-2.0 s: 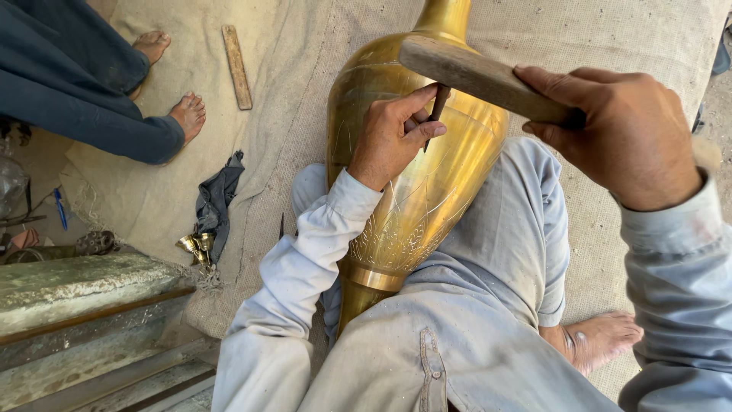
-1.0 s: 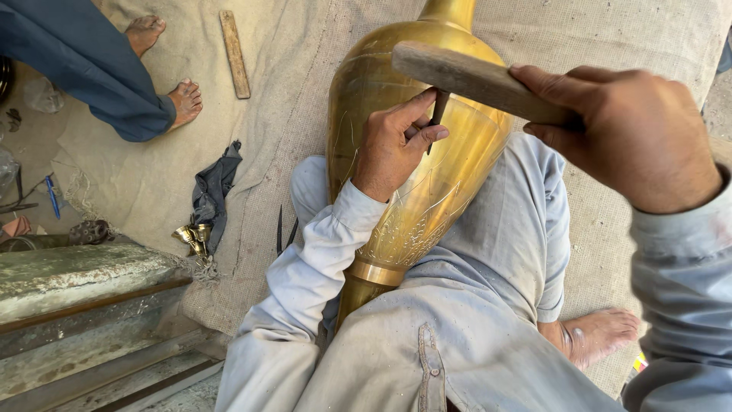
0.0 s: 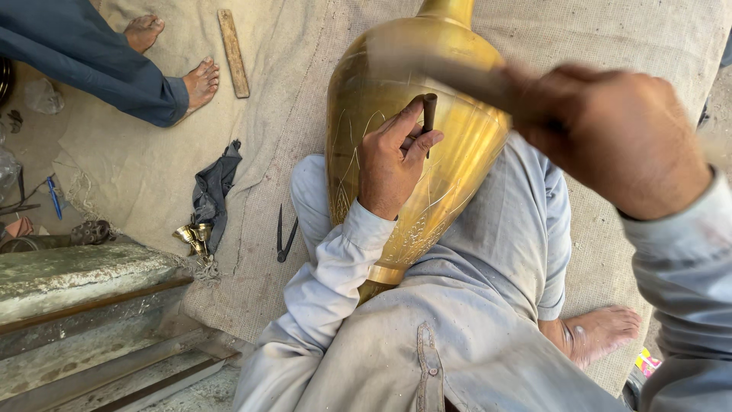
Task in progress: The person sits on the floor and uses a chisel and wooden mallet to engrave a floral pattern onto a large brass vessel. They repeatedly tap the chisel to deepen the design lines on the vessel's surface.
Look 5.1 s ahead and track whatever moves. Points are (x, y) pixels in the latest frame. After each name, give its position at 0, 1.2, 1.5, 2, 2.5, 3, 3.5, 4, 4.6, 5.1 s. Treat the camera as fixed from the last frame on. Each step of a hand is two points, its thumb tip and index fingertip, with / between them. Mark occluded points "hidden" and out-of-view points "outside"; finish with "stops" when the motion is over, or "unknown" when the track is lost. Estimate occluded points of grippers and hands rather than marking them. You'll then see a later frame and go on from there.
small metal chisel: (429, 124) (408, 141) (285, 124) (334, 123) (334, 129) (297, 105) (442, 83) (468, 98) (470, 96) (464, 90)
flat wooden mallet stick: (532, 98) (535, 126) (565, 110) (535, 101) (552, 126) (546, 213) (528, 199) (548, 176) (585, 152) (556, 136)
left hand: (441, 135)/(426, 98) (425, 146)/(402, 118) (286, 113)/(277, 104) (341, 107)/(343, 98) (335, 120)/(332, 114) (318, 109)/(307, 95) (447, 103)/(463, 55) (461, 116)/(496, 79) (460, 113)/(496, 77) (456, 110)/(488, 76)
right hand: (517, 124)/(497, 75) (530, 155)/(516, 104) (531, 117)/(544, 116) (521, 67)/(506, 98) (524, 125)/(530, 133) (523, 215)/(530, 220) (495, 225)/(528, 196) (514, 206)/(551, 178) (526, 180)/(560, 155) (537, 162)/(574, 128)

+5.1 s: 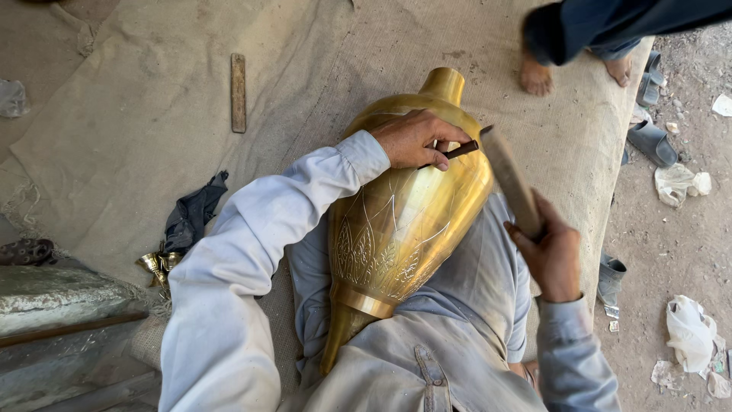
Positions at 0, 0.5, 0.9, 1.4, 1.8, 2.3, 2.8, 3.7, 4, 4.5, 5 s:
small metal chisel: (451, 154) (447, 149) (441, 146) (435, 142) (432, 142) (432, 143) (432, 145) (431, 151) (430, 152) stops
flat wooden mallet stick: (520, 200) (540, 177) (539, 168) (540, 151) (539, 143) (542, 154) (548, 142) (536, 162) (551, 147) (530, 168) (536, 164)
left hand: (444, 169)/(470, 146) (445, 165)/(465, 134) (440, 163)/(457, 128) (437, 158)/(446, 121) (437, 159)/(442, 123) (437, 160)/(441, 123) (435, 161)/(441, 124) (435, 167)/(440, 131) (433, 168)/(439, 133) (434, 170)/(440, 132) (431, 175)/(438, 138)
right hand: (506, 220)/(534, 195) (518, 207)/(539, 168) (524, 199)/(538, 157) (527, 191)/(530, 136) (527, 189)/(531, 132) (525, 188)/(537, 133) (531, 190)/(538, 135) (528, 194)/(542, 145) (529, 193)/(536, 147) (524, 198)/(535, 154) (523, 197)/(532, 169)

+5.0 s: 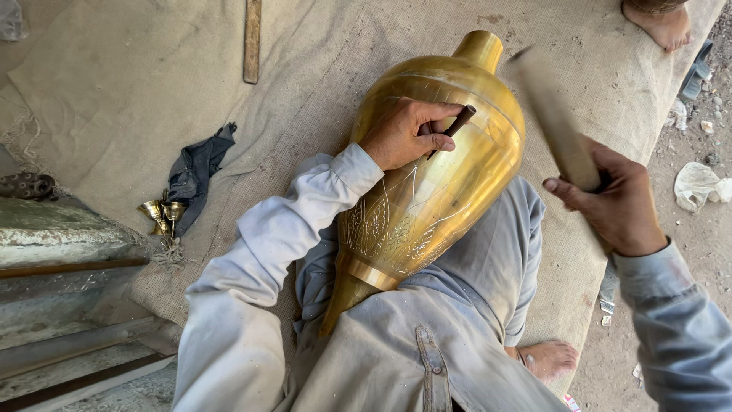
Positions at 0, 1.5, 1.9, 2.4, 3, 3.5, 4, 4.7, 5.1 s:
small metal chisel: (452, 130) (454, 143) (455, 146) (456, 153) (433, 126) (415, 111) (424, 106) (433, 108) (439, 110)
flat wooden mallet stick: (566, 149) (548, 180) (538, 192) (557, 205) (521, 228) (534, 162) (574, 82) (583, 74) (580, 91)
left hand: (451, 149)/(464, 110) (453, 163)/(474, 128) (450, 166)/(476, 133) (449, 170)/(478, 140) (434, 149)/(443, 135) (429, 114)/(414, 95) (439, 111)/(422, 83) (449, 113)/(433, 81) (453, 120)/(442, 83)
right hand: (547, 183)/(561, 154) (524, 216)/(554, 171) (522, 227)/(557, 187) (515, 234)/(560, 202) (498, 260)/(536, 220) (535, 190)/(557, 145) (529, 93)/(514, 39) (502, 74)/(492, 32) (521, 92)/(515, 45)

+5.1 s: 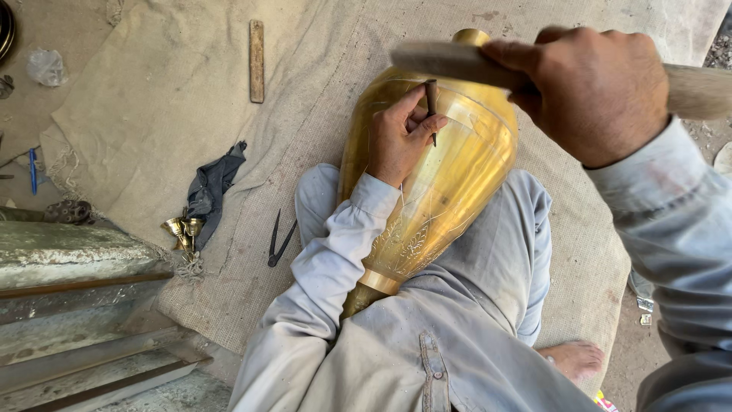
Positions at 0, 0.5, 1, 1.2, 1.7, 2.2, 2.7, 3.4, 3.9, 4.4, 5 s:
small metal chisel: (432, 111) (440, 113) (443, 120) (444, 121) (449, 124) (449, 127) (447, 134) (443, 137) (441, 139) (438, 144) (432, 147)
flat wooden mallet stick: (560, 78) (538, 69) (550, 108) (543, 112) (549, 112) (539, 88) (536, 125) (536, 108) (534, 117) (545, 125) (518, 111)
left hand: (446, 119)/(433, 84) (452, 127)/(444, 86) (453, 131)/(452, 89) (455, 133)/(454, 89) (456, 138)/(458, 96) (457, 142)/(457, 102) (455, 145)/(453, 106) (455, 150)/(449, 109) (453, 154)/(443, 113) (449, 155)/(437, 117) (444, 155)/(429, 126)
right hand: (501, 85)/(489, 40) (522, 106)/(515, 58) (522, 122)/(524, 62) (524, 128)/(523, 65) (528, 130)/(530, 79) (527, 138)/(525, 103) (518, 140)/(525, 78) (522, 131)/(535, 67) (520, 148)/(516, 94) (508, 137)/(507, 85) (496, 141)/(491, 85)

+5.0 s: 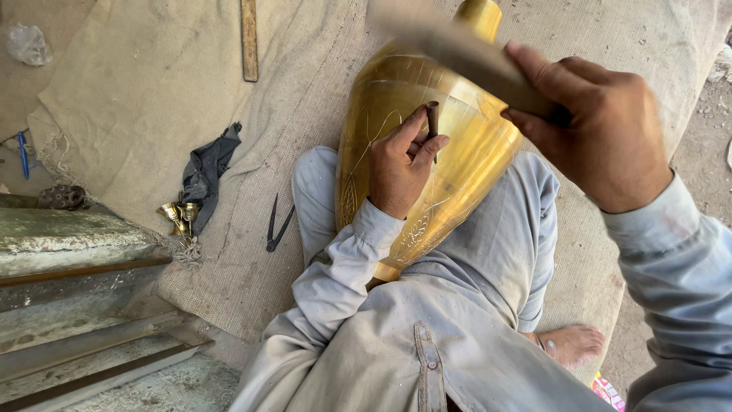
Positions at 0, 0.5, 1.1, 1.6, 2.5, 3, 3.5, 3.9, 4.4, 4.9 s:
large brass vase: (423, 154) (423, 154) (411, 159) (404, 161) (410, 158) (404, 153) (419, 154) (402, 152) (396, 155) (395, 153)
small metal chisel: (433, 129) (432, 135) (260, 259) (286, 278) (277, 275) (283, 284) (286, 283) (279, 277) (277, 269) (301, 217)
flat wooden mallet stick: (526, 92) (553, 125) (442, 67) (450, 38) (455, 45) (445, 42) (464, 36) (438, 51) (455, 28) (514, 88)
left hand: (446, 138)/(430, 106) (440, 144)/(424, 113) (262, 255)/(252, 245) (290, 266)/(274, 260) (281, 261)/(267, 255) (284, 269)/(270, 261) (289, 267)/(274, 261) (282, 257)/(268, 253) (278, 253)/(264, 248) (316, 201)/(318, 209)
right hand: (502, 125)/(498, 63) (513, 139)/(509, 89) (441, 85)/(461, 32) (445, 61)/(467, 28) (444, 57)/(472, 33) (437, 61)/(459, 30) (452, 54)/(475, 32) (431, 69)/(449, 39) (441, 48)/(469, 38) (499, 58)/(493, 84)

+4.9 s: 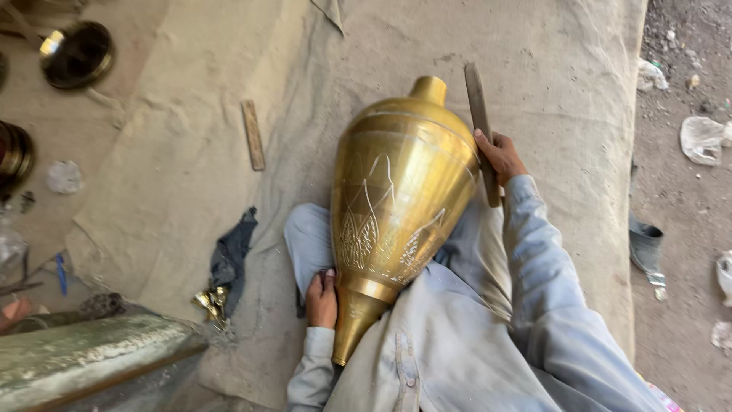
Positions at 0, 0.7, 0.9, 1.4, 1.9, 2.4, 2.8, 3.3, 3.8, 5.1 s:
small metal chisel: (323, 279) (307, 313) (288, 249) (416, 141) (435, 151) (438, 158) (436, 156) (434, 153) (430, 149) (423, 148)
flat wooden mallet stick: (483, 135) (504, 229) (531, 273) (506, 231) (484, 237) (530, 214) (517, 195) (533, 183) (513, 181) (523, 161)
left hand: (333, 261)/(336, 268) (315, 307)/(310, 303) (292, 251)/(296, 239) (417, 153)/(425, 129) (432, 168)/(453, 137) (432, 176)/(456, 145) (429, 173)/(454, 143) (430, 169)/(450, 139) (429, 165)/(444, 133) (427, 163)/(430, 129)
right hand: (465, 116)/(465, 135) (490, 220)/(491, 233) (507, 260)/(513, 261) (484, 252)/(513, 225) (471, 257)/(505, 230) (487, 232)/(519, 209) (491, 220)/(518, 192) (496, 209)/(519, 177) (505, 198)/(530, 160) (514, 183)/(514, 129)

